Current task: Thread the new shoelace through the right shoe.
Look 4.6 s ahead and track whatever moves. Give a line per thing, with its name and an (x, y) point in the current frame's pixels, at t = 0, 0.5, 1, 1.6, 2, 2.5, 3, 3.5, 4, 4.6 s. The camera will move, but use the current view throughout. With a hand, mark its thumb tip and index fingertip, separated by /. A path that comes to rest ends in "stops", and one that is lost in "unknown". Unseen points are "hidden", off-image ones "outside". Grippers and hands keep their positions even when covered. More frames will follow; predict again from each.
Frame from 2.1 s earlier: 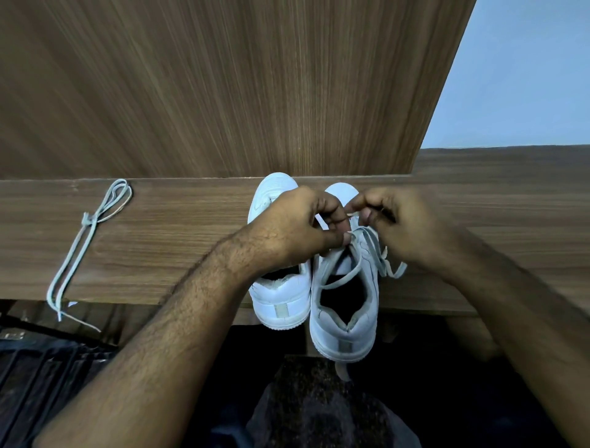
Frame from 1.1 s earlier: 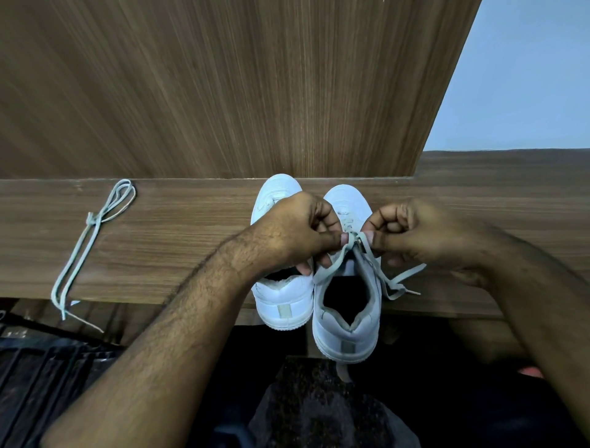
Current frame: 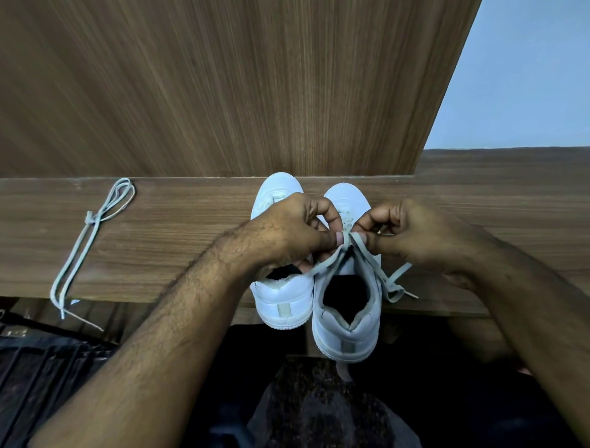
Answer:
white shoelace: (351, 238) (350, 238) (344, 237) (340, 232) (342, 232) (349, 234) (349, 231) (348, 233) (347, 238) (344, 238)
left hand: (340, 241)/(338, 240) (343, 238)/(340, 239) (338, 231)/(335, 234) (319, 224)/(325, 235) (296, 200)/(304, 214) (227, 167)/(239, 165) (341, 239)/(332, 228) (333, 221)/(325, 218) (313, 233)/(307, 227) (300, 242)/(289, 240)
right hand: (347, 239)/(348, 240) (353, 227)/(353, 229) (349, 232)/(346, 234) (346, 228)/(343, 224) (392, 171)/(376, 183) (360, 255)/(367, 245) (372, 225)/(373, 220) (386, 217)/(387, 221) (372, 211)/(373, 236) (371, 235)/(379, 244)

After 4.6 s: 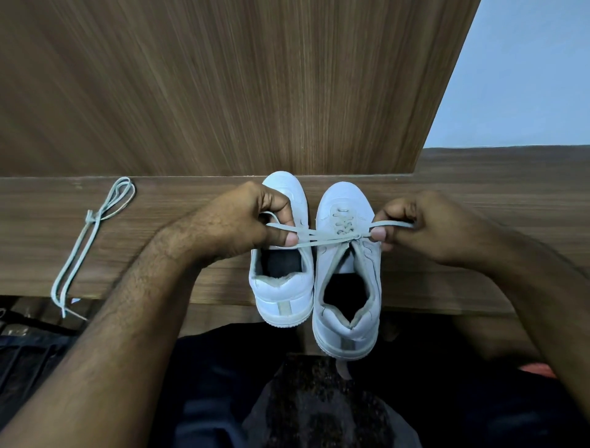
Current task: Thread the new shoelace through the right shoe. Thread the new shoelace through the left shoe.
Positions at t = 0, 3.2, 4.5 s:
white shoelace: (344, 236) (369, 203) (369, 203)
white shoelace: (88, 233) (14, 220) (271, 211)
left hand: (300, 240)/(289, 239) (137, 191)/(137, 198) (266, 222)/(256, 238)
right hand: (370, 233)/(378, 242) (105, 206)/(101, 230) (307, 205)/(308, 209)

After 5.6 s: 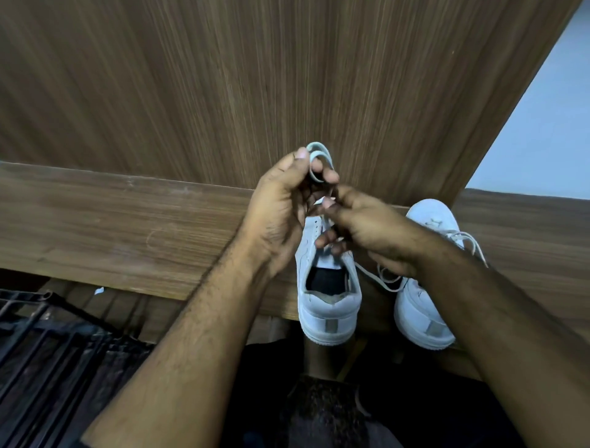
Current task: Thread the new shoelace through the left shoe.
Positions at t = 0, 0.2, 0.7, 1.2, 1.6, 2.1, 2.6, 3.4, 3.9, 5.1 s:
white sneaker: (327, 275) (327, 275) (327, 275) (327, 275) (329, 274) (337, 311) (338, 311) (339, 310) (337, 310) (330, 312)
white shoelace: (320, 164) (321, 172) (369, 198) (364, 257) (365, 255) (358, 252) (357, 260) (353, 252) (357, 271) (314, 252)
left hand: (305, 154)/(321, 172) (294, 153)/(299, 173) (326, 185)/(329, 199) (333, 208)/(326, 228) (316, 235)/(325, 232) (330, 263)/(327, 253) (325, 266)/(334, 256) (339, 251)/(331, 256) (306, 263)/(306, 244) (255, 206)/(262, 207)
right hand: (320, 202)/(311, 199) (299, 232)/(304, 234) (386, 174)/(373, 168) (326, 207)/(326, 221) (356, 219)/(353, 221) (348, 250)/(346, 251) (357, 244)/(342, 237) (330, 220)/(331, 226) (329, 244)/(331, 243) (321, 257)/(344, 247)

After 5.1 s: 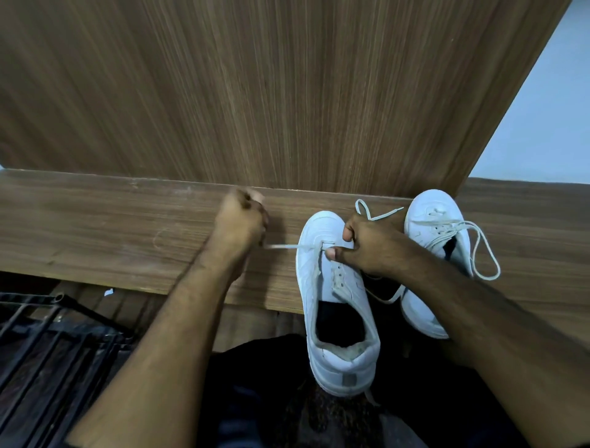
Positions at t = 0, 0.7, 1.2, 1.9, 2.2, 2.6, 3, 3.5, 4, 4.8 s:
white sneaker: (336, 304) (320, 276) stops
white shoelace: (318, 246) (317, 223) (311, 222) (332, 229) (303, 215) (321, 203) (306, 217) (331, 192) (321, 183) (302, 194)
left hand: (258, 203)/(265, 204) (292, 159)/(306, 184) (245, 177)/(261, 196) (320, 186)/(329, 198) (253, 183)/(256, 200) (308, 183)/(318, 196) (284, 172)/(295, 188) (328, 179)/(334, 198) (312, 184)/(320, 190) (296, 201)/(301, 194)
right hand: (326, 250)/(348, 240) (328, 182)/(337, 198) (350, 204)/(355, 213) (326, 191)/(325, 189) (363, 200)/(358, 199) (330, 202)/(322, 198) (338, 203)/(336, 213) (334, 192)/(326, 195) (342, 174)/(331, 169) (320, 207)/(312, 203)

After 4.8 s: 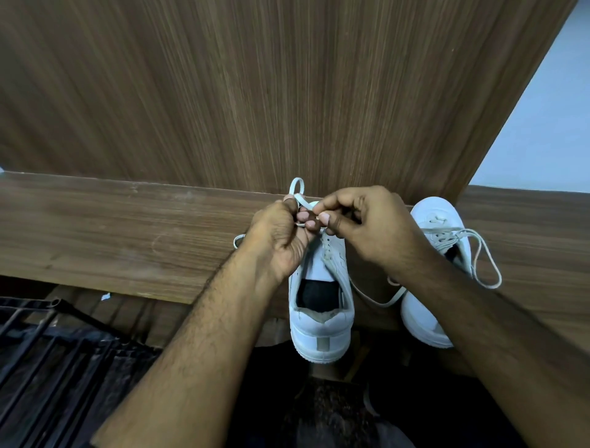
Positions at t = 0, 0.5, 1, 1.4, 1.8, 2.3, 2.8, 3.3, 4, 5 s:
white shoelace: (303, 200) (333, 221) (332, 196) (340, 193) (346, 198) (332, 201) (334, 204) (335, 216) (333, 236) (332, 174)
left hand: (297, 207)/(302, 200) (339, 183)/(341, 222) (332, 182)/(335, 209) (332, 187)/(327, 215) (341, 193)/(339, 215) (318, 191)/(321, 214) (329, 187)/(322, 218) (335, 196)/(329, 227) (329, 220)/(321, 228) (334, 221)/(332, 230)
right hand: (322, 214)/(313, 210) (338, 198)/(334, 205) (334, 182)/(321, 184) (334, 186)/(334, 189) (337, 197)/(340, 198) (354, 194)/(360, 195) (351, 194)/(347, 198) (339, 215)/(348, 231) (336, 230)/(343, 243) (347, 155)/(341, 182)

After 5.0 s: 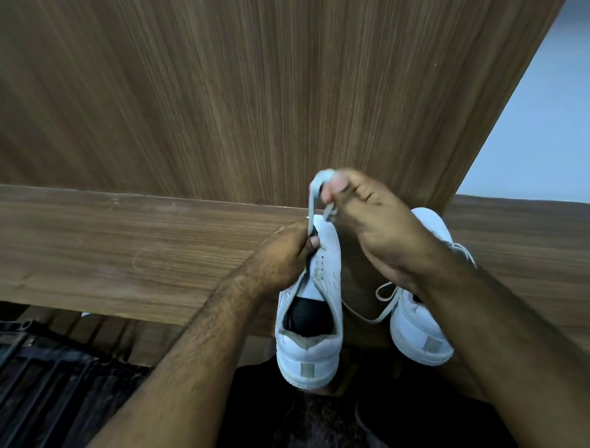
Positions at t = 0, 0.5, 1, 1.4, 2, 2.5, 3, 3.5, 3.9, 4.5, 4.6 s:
white shoelace: (316, 191) (323, 243) (335, 225) (350, 260) (308, 233) (315, 229) (323, 246) (327, 253) (327, 256) (301, 251) (303, 254)
left hand: (321, 236)/(319, 245) (325, 245)/(317, 249) (321, 239)/(314, 247) (326, 250)/(321, 253) (275, 242)/(279, 231) (292, 192)/(285, 224) (323, 206)/(317, 243) (331, 209)/(329, 241) (329, 229)/(327, 238) (307, 236)/(306, 247) (307, 242)/(307, 250)
right hand: (331, 171)/(325, 200) (326, 236)/(335, 250) (335, 221)/(334, 235) (339, 229)/(340, 223) (315, 206)/(318, 233) (334, 202)/(336, 219) (325, 221)/(317, 222) (327, 224)/(318, 223) (330, 225)/(319, 230) (302, 301)/(325, 287) (314, 282)/(324, 275)

